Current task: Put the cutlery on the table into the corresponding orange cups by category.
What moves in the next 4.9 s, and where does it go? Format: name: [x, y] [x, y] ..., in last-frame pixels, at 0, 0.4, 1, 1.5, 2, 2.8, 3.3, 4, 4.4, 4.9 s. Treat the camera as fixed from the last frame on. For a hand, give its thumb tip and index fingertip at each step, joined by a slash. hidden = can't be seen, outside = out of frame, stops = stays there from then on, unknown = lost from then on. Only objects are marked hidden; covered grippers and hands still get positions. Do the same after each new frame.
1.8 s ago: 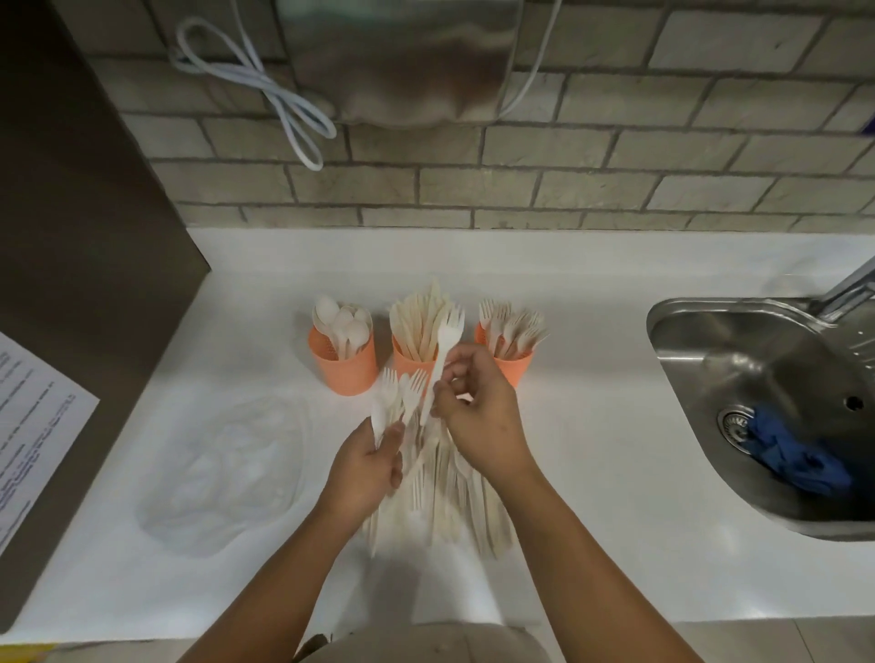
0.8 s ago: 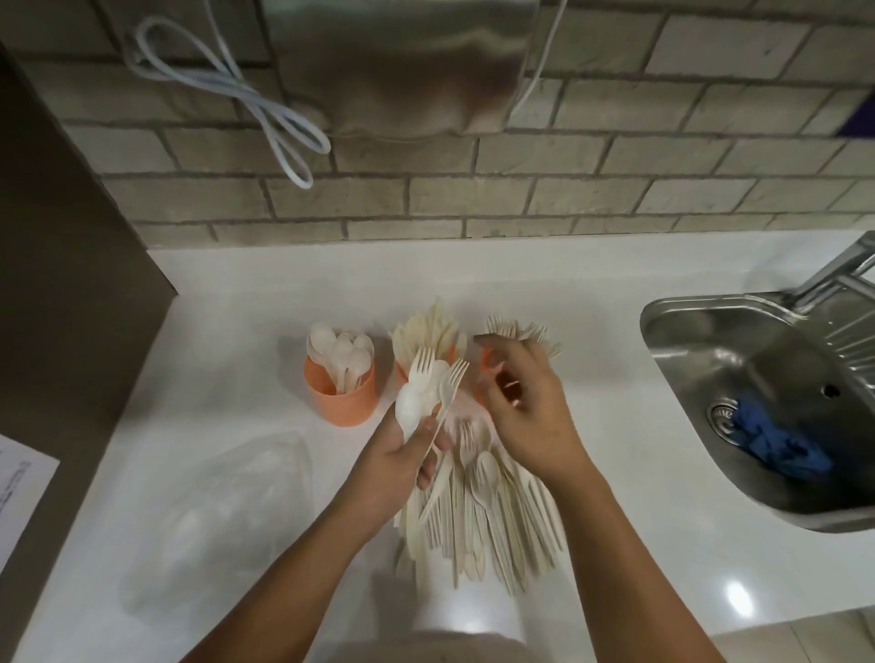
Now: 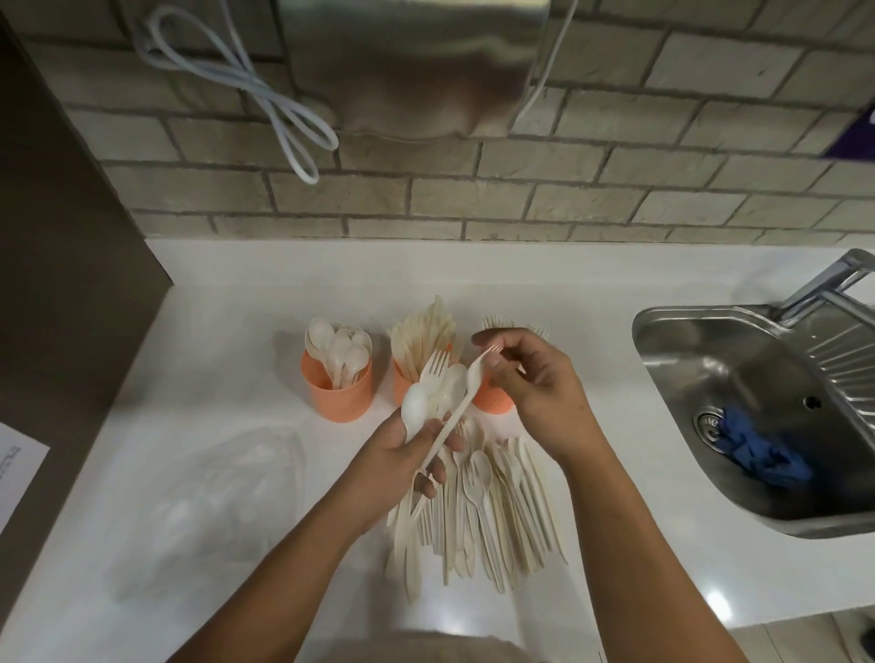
bunch of plastic cutlery: [421, 424] [422, 433] [416, 429] [411, 428] [412, 434] [370, 449] [369, 436] [416, 371] [431, 335] [437, 328]
white plastic fork: [458, 410] [461, 395] [520, 339] hidden hidden hidden hidden hidden hidden hidden
white plastic spoon: hidden hidden [437, 416] [433, 410] [452, 400] [370, 353] hidden hidden hidden hidden
left hand: [437, 423]/[455, 427] [435, 430]/[450, 432] [431, 421]/[439, 436] [427, 419]/[433, 432] [430, 421]/[450, 430] [375, 426]/[394, 428] [351, 403]/[392, 412] [416, 322]/[429, 327] [442, 329]/[436, 348] [446, 327]/[434, 326]
right hand: [488, 359]/[483, 357] [487, 350]/[482, 354] [540, 300]/[527, 287] [514, 334]/[511, 331] [489, 352]/[477, 346] [355, 348]/[363, 338] [380, 277]/[377, 274] [477, 393]/[442, 395] [500, 385]/[485, 392] [556, 460]/[543, 461]

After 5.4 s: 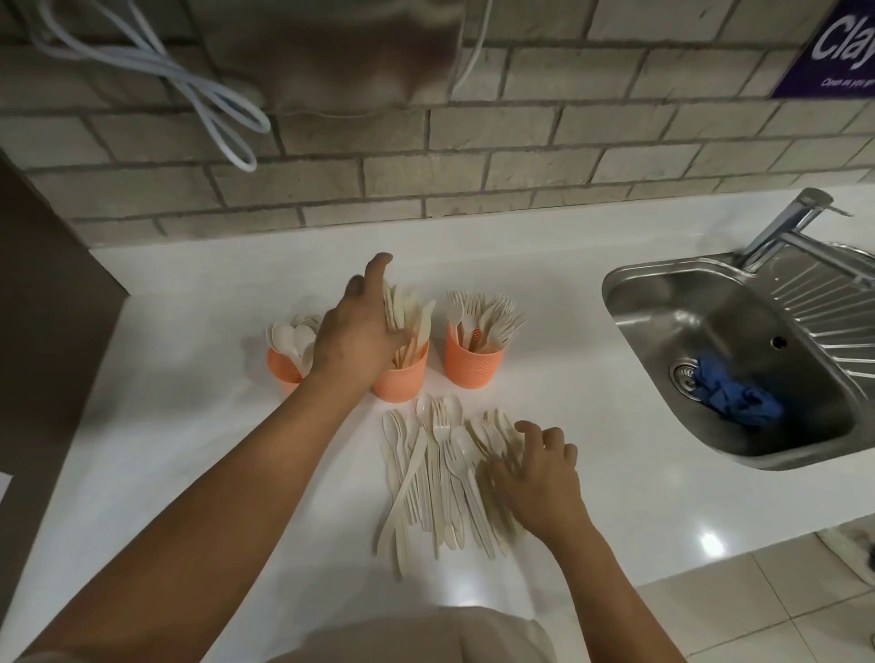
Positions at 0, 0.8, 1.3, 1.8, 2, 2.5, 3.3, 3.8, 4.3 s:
bunch of plastic cutlery: [503, 462] [512, 447] [453, 435] [468, 441] [463, 448] [412, 442] [404, 409] [403, 406] [416, 405]
white plastic fork: hidden hidden [471, 433] [493, 433] [489, 431] [487, 373] [494, 319] hidden hidden
white plastic spoon: hidden hidden hidden hidden hidden hidden [419, 407] [416, 398] [430, 390]
left hand: [407, 332]/[386, 257] [447, 443]/[435, 431] [450, 369]/[448, 377] [498, 413]/[507, 419] [486, 419]/[497, 427] [435, 416]/[442, 417] [420, 394]/[431, 410] [410, 389]/[434, 380] [428, 388]/[441, 377]
right hand: [494, 455]/[516, 433] [522, 462]/[521, 466] [470, 445]/[448, 458] [502, 458]/[478, 471] [513, 439]/[493, 447] [524, 330]/[521, 317] [504, 324]/[498, 305] [497, 328]/[491, 309] [435, 366]/[430, 365]

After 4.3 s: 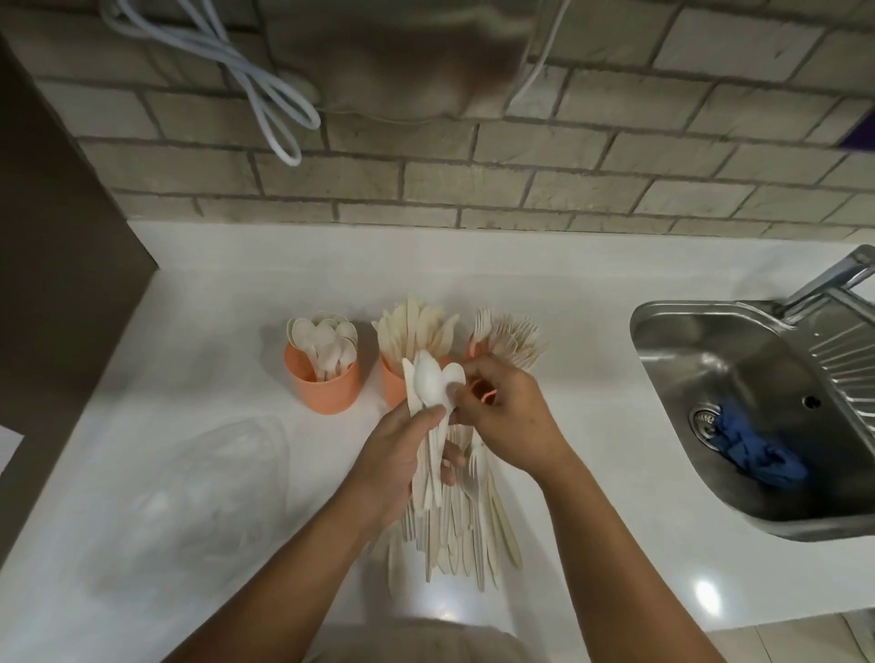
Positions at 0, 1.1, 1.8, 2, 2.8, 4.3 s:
bunch of plastic cutlery: [428, 424] [437, 414] [341, 409] [302, 418] [293, 424] [318, 418]
white plastic spoon: [444, 410] [460, 414] [410, 374] [363, 325] hidden hidden
left hand: [443, 408]/[457, 398] [447, 417]/[456, 404] [348, 413]/[355, 405] [299, 417]/[318, 427] [285, 399]/[318, 403] [307, 390]/[344, 423]
right hand: [453, 386]/[448, 384] [471, 383]/[454, 379] [451, 337]/[436, 323] [412, 283]/[406, 263] [321, 369]/[285, 352] [338, 395]/[325, 395]

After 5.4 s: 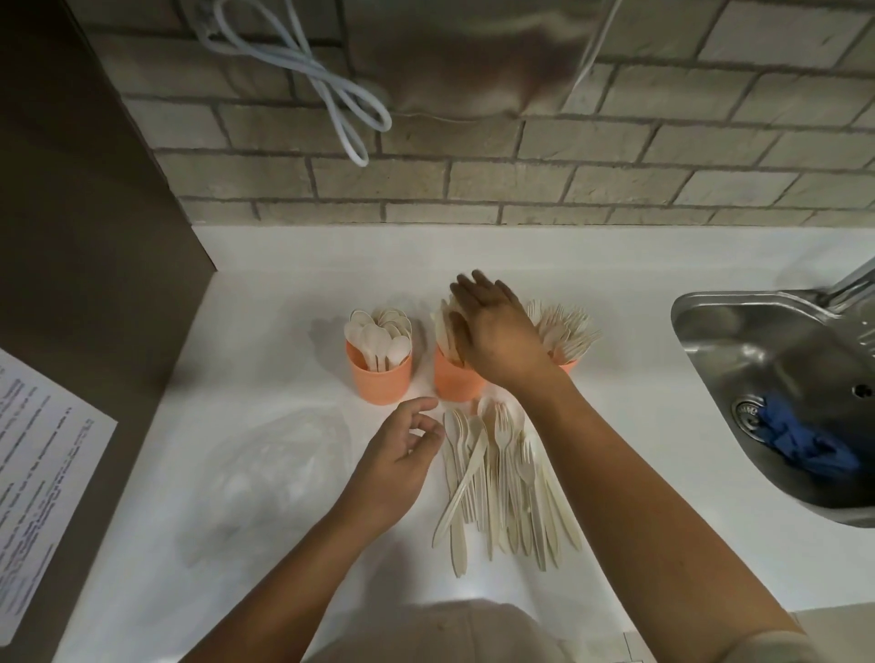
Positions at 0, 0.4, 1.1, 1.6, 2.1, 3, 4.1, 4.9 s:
bunch of plastic cutlery: hidden [457, 483] [457, 487] [475, 473] [494, 459] [406, 438] [342, 422] [352, 424]
white plastic spoon: hidden hidden [552, 486] [552, 481] [533, 447] [476, 368] [379, 319] hidden
white plastic fork: hidden hidden [568, 485] [565, 482] [543, 450] [508, 347] [386, 318] [427, 300]
cream plastic knife: hidden hidden hidden hidden hidden [419, 440] [354, 426] [364, 427]
left hand: [436, 426]/[438, 402] [484, 485]/[432, 446] [461, 473]/[443, 471] [492, 451]/[484, 473] [529, 437]/[534, 439] [419, 433]/[426, 455] [351, 417]/[362, 421] [362, 425]/[372, 430]
right hand: [457, 312]/[459, 294] [535, 460]/[565, 461] [568, 491]/[574, 505] [562, 474]/[557, 496] [533, 453]/[532, 467] [482, 358]/[471, 353] [393, 325]/[374, 281] [409, 298]/[417, 264]

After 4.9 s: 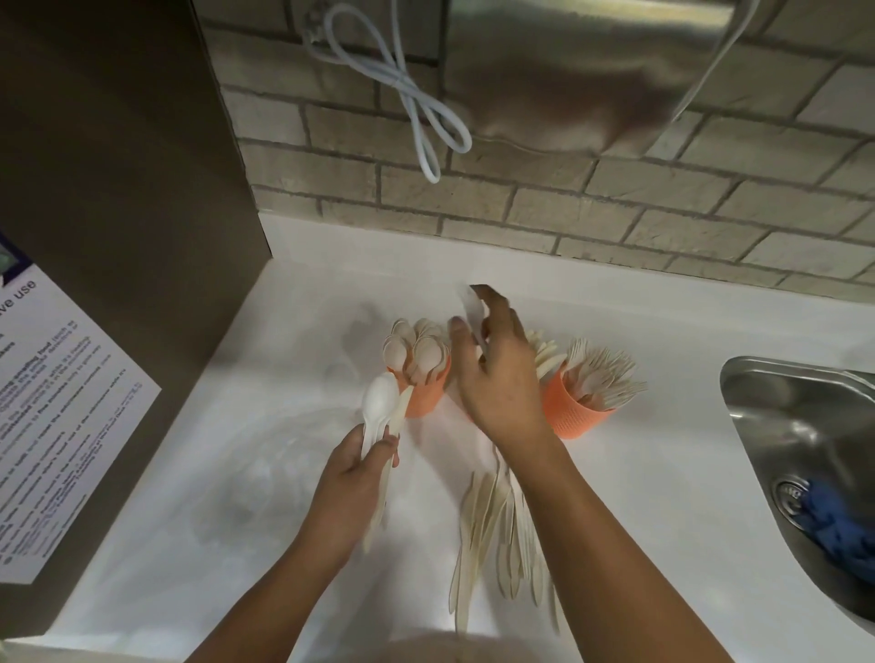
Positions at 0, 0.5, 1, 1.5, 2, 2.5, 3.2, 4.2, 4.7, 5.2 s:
bunch of plastic cutlery: [380, 435] [428, 420] [459, 414] [455, 409] [438, 400] [443, 392] [362, 389] [383, 382] [378, 323] [402, 379]
white plastic fork: [476, 325] [620, 349] [595, 378] hidden hidden hidden hidden hidden hidden hidden
cream plastic knife: [391, 440] [440, 431] [472, 430] [506, 389] [516, 372] hidden hidden hidden hidden hidden
pair of white plastic spoons: hidden hidden hidden hidden hidden [466, 398] [465, 333] hidden hidden hidden
white plastic spoon: hidden hidden hidden hidden hidden hidden [375, 382] [396, 375] [456, 318] hidden
white plastic spoon: hidden hidden hidden hidden hidden hidden [358, 382] [379, 375] [378, 316] [405, 359]
left hand: [390, 437]/[399, 444] [436, 423]/[446, 425] [470, 416]/[477, 430] [470, 410]/[483, 410] [451, 404]/[455, 414] [438, 409]/[447, 420] [373, 398]/[391, 402] [377, 385]/[399, 389] [386, 323]/[404, 319] [404, 356]/[429, 355]
right hand: [459, 320]/[472, 288] [640, 343]/[647, 306] [616, 374]/[602, 368] [557, 333]/[546, 330] [514, 359]/[518, 352] [466, 391]/[466, 396] [490, 314]/[487, 298] [434, 345]/[425, 311] [485, 287]/[487, 256] [441, 346]/[428, 343]

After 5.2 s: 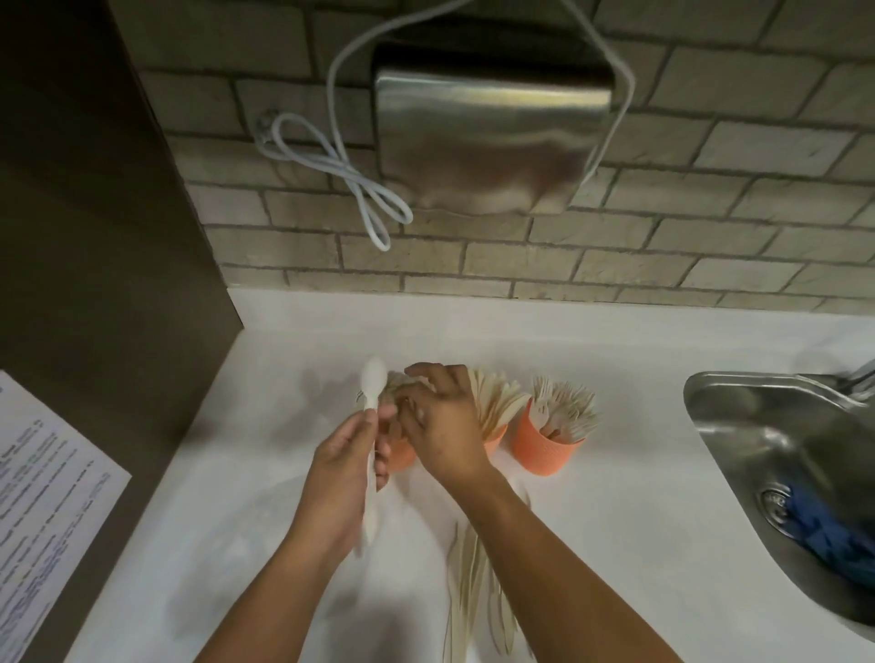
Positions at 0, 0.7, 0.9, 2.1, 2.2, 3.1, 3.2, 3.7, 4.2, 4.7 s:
bunch of plastic cutlery: [370, 437] [358, 456] [343, 444] hidden hidden hidden hidden hidden hidden hidden
white plastic spoon: [372, 417] [404, 381] [419, 363] hidden hidden hidden hidden hidden hidden hidden
bunch of plastic knives and spoon: hidden hidden hidden [468, 575] [468, 575] [468, 575] [468, 575] [473, 550] [481, 524] [479, 502]
bunch of plastic forks and spoons: [515, 566] [515, 566] [515, 566] [515, 566] [515, 566] [515, 566] [515, 566] [530, 545] [527, 537] [532, 520]
left hand: [370, 415]/[395, 410] [353, 419]/[392, 429] [334, 414]/[367, 403] [454, 473]/[445, 444] [459, 482]/[448, 451] [504, 579]/[449, 537] [510, 585]/[455, 546] [497, 562]/[449, 538] [502, 542]/[465, 530] [481, 535]/[466, 514]
right hand: [407, 400]/[395, 398] [442, 346]/[439, 324] [442, 341]/[447, 310] [504, 398]/[510, 347] [503, 397]/[506, 356] [576, 549]/[592, 536] [558, 574]/[581, 578] [526, 569]/[548, 559] [537, 561]/[551, 541] [562, 555]/[564, 534]

